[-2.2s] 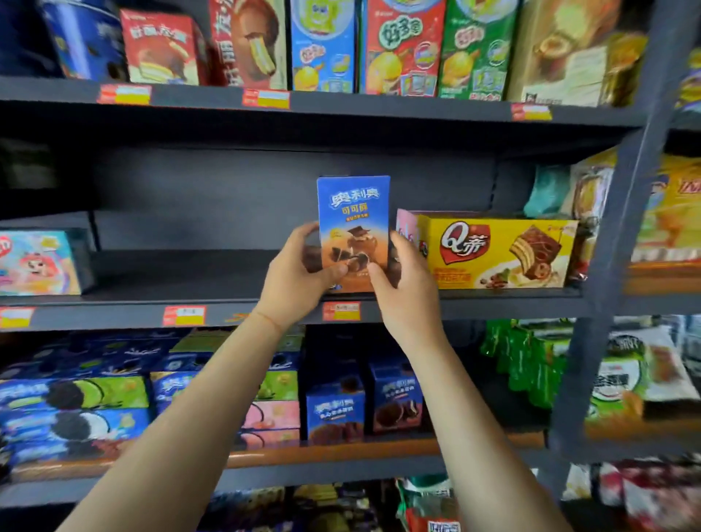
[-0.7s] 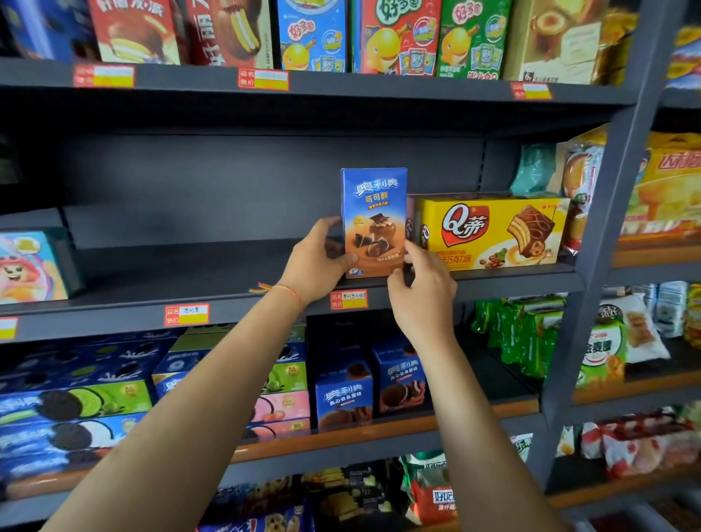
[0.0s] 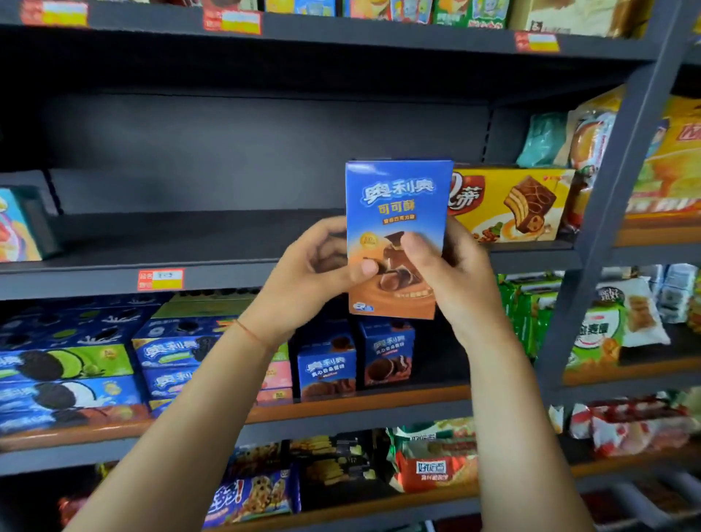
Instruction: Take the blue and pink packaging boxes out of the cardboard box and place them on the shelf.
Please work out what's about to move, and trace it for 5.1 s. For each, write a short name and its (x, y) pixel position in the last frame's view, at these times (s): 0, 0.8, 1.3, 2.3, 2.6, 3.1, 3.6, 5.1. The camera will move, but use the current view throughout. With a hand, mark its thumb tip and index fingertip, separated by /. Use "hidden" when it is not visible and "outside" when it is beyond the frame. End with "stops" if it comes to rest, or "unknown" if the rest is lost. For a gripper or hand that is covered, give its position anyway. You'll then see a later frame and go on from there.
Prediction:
blue and orange Oreo box: (395, 238) (442, 342) (441, 342) hidden hidden hidden (415, 362) (415, 362)
blue and orange Oreo box: hidden hidden hidden outside outside outside (214, 468) (452, 338)
left hand: (373, 268)/(368, 234) (395, 357)/(392, 310) (402, 339)/(398, 300) outside outside outside (204, 480)/(192, 454) (420, 291)/(428, 292)
right hand: (402, 234)/(406, 220) (449, 342)/(451, 327) (445, 326)/(469, 301) outside outside outside (222, 478)/(231, 449) (454, 348)/(454, 332)

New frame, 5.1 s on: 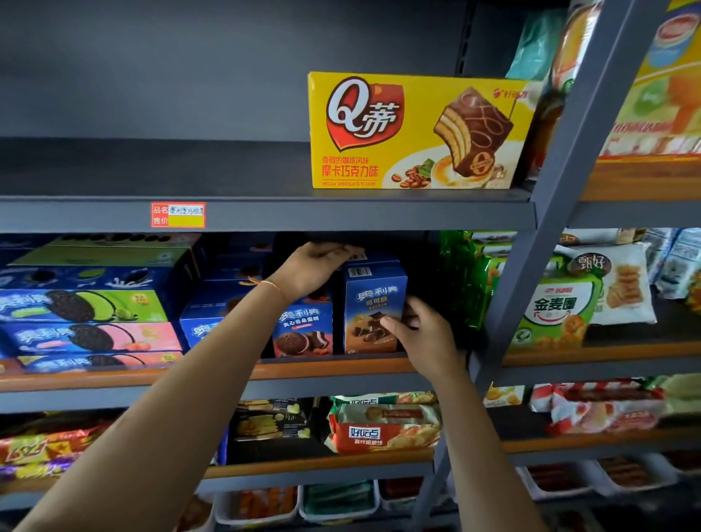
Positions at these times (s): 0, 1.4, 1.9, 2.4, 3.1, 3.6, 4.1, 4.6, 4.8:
blue and orange Oreo box: (288, 339) (288, 339) (288, 339) (288, 339) (288, 339) (336, 299) (365, 274) (385, 257) (383, 251)
blue and orange Oreo box: (373, 307) hidden hidden hidden (361, 298) (369, 304) (366, 297) (380, 269) (382, 265)
blue and pink Oreo box: hidden outside outside outside (336, 373) (420, 327) (412, 310) (385, 315) (382, 315)
left hand: (347, 249)/(361, 250) outside outside outside (295, 354)/(299, 344) (366, 305)/(369, 244) (368, 284)/(373, 241) (354, 250)/(370, 250) (356, 254)/(369, 247)
right hand: (383, 318)/(390, 299) outside outside outside (329, 388)/(345, 350) (421, 342)/(434, 320) (411, 327)/(423, 302) (383, 324)/(401, 304) (381, 324)/(413, 300)

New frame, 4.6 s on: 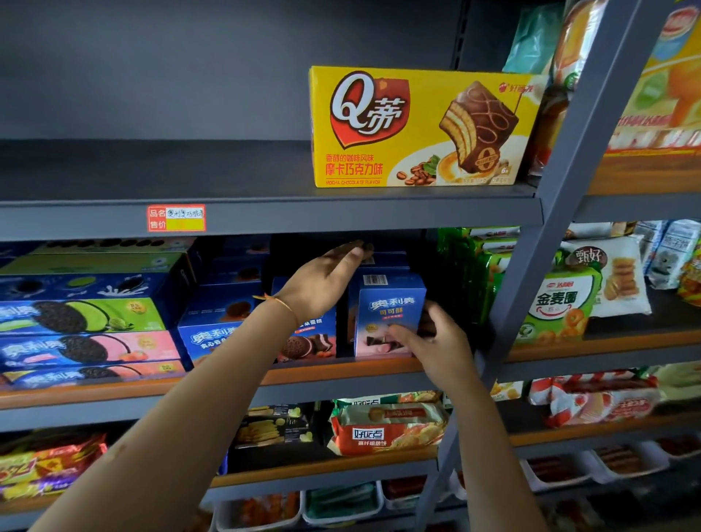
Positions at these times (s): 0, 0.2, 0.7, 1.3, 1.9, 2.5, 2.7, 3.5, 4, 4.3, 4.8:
pale pink Oreo wafer roll box: outside outside outside outside outside outside outside (259, 394) (354, 375) (443, 377) (479, 324)
left hand: (358, 249)/(372, 249) (360, 254)/(372, 245) (90, 401)/(107, 409) outside outside outside outside (231, 389)/(294, 368) (369, 433)/(326, 324) (470, 440)/(411, 321) (409, 322)/(401, 229)
right hand: (391, 324)/(405, 302) (387, 324)/(417, 298) (133, 426)/(142, 446) outside outside outside outside (305, 362)/(305, 363) (346, 361)/(360, 342) (427, 358)/(444, 346) (468, 307)/(464, 268)

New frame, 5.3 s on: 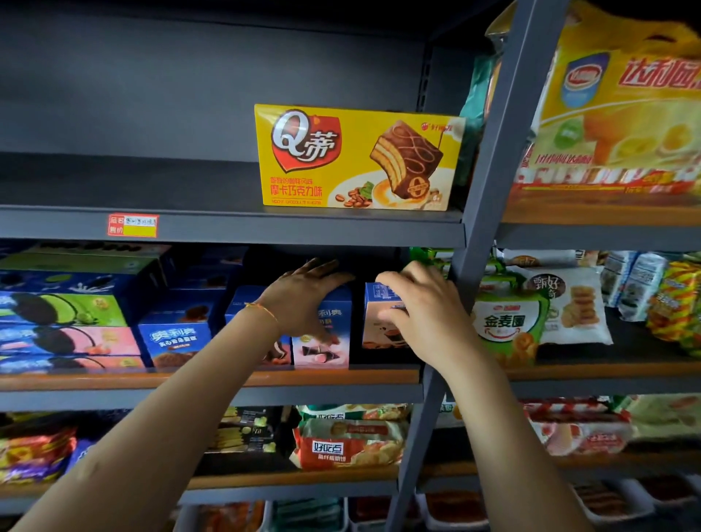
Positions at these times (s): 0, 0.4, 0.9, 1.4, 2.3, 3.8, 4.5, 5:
blue and pink Oreo box: outside outside outside outside outside outside (82, 440) (263, 391)
left hand: (335, 337)/(353, 269) (336, 339)/(351, 261) (352, 331)/(352, 258) (148, 356)/(161, 356) outside outside (28, 459)/(36, 403) (189, 351)/(209, 336)
right hand: (380, 306)/(379, 274) (385, 303)/(371, 271) (374, 306)/(370, 269) (200, 359)/(191, 365) outside outside (55, 441)/(90, 403) (254, 397)/(276, 356)

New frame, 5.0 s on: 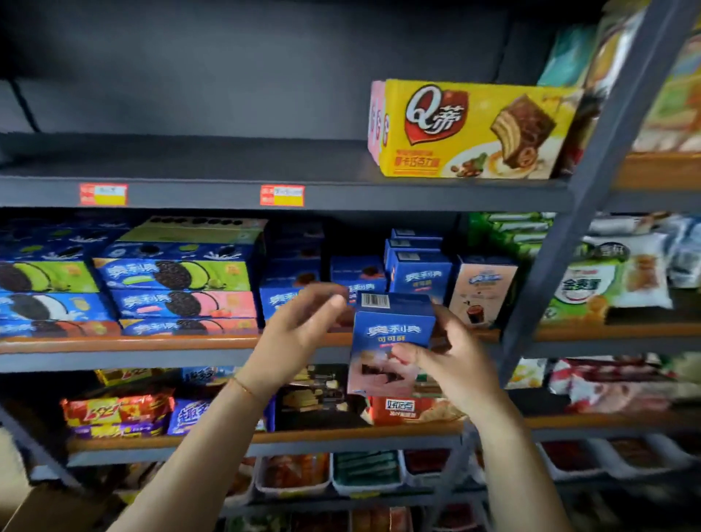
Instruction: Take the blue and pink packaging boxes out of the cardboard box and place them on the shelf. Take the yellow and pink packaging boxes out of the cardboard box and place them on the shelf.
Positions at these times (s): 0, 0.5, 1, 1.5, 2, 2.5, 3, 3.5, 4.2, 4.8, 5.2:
blue and pink Oreo box: (419, 279) (417, 284) (414, 279) (410, 273) (418, 259) (417, 248) (417, 248) hidden hidden hidden hidden
blue and pink Oreo box: (389, 343) (454, 322) (456, 309) (450, 297) (424, 297) (417, 294) stops
left hand: (345, 305)/(350, 294) (414, 305)/(420, 242) (415, 290)/(414, 237) (404, 278)/(400, 228) (398, 246)/(408, 248) (415, 275)/(414, 249) (390, 271)/(391, 252) (104, 434)/(108, 441) outside outside outside
right hand: (394, 345)/(411, 310) (465, 328)/(480, 296) (467, 319)/(480, 286) (461, 313)/(475, 277) (433, 308)/(449, 271) (436, 296)/(448, 257) (423, 303)/(425, 279) (132, 424)/(127, 431) outside outside outside

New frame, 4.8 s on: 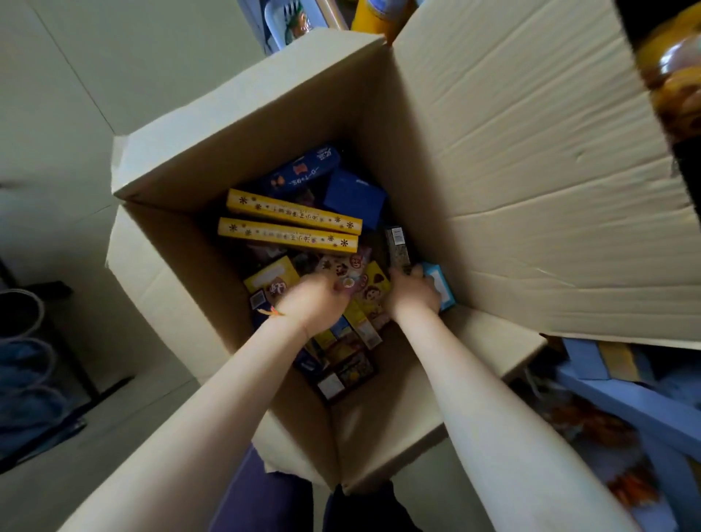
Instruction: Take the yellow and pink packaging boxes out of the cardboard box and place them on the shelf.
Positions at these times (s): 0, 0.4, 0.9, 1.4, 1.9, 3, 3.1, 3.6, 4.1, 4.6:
yellow cartoon biscuit box: (288, 235) (290, 234) (290, 230) (425, 297) hidden hidden hidden hidden hidden hidden
left hand: (346, 287)/(337, 293) (305, 256)/(296, 244) (306, 252)/(299, 237) (421, 297)/(375, 239) unknown
right hand: (391, 295)/(397, 268) (342, 264)/(377, 226) (345, 253)/(340, 223) (512, 279)/(522, 290) unknown

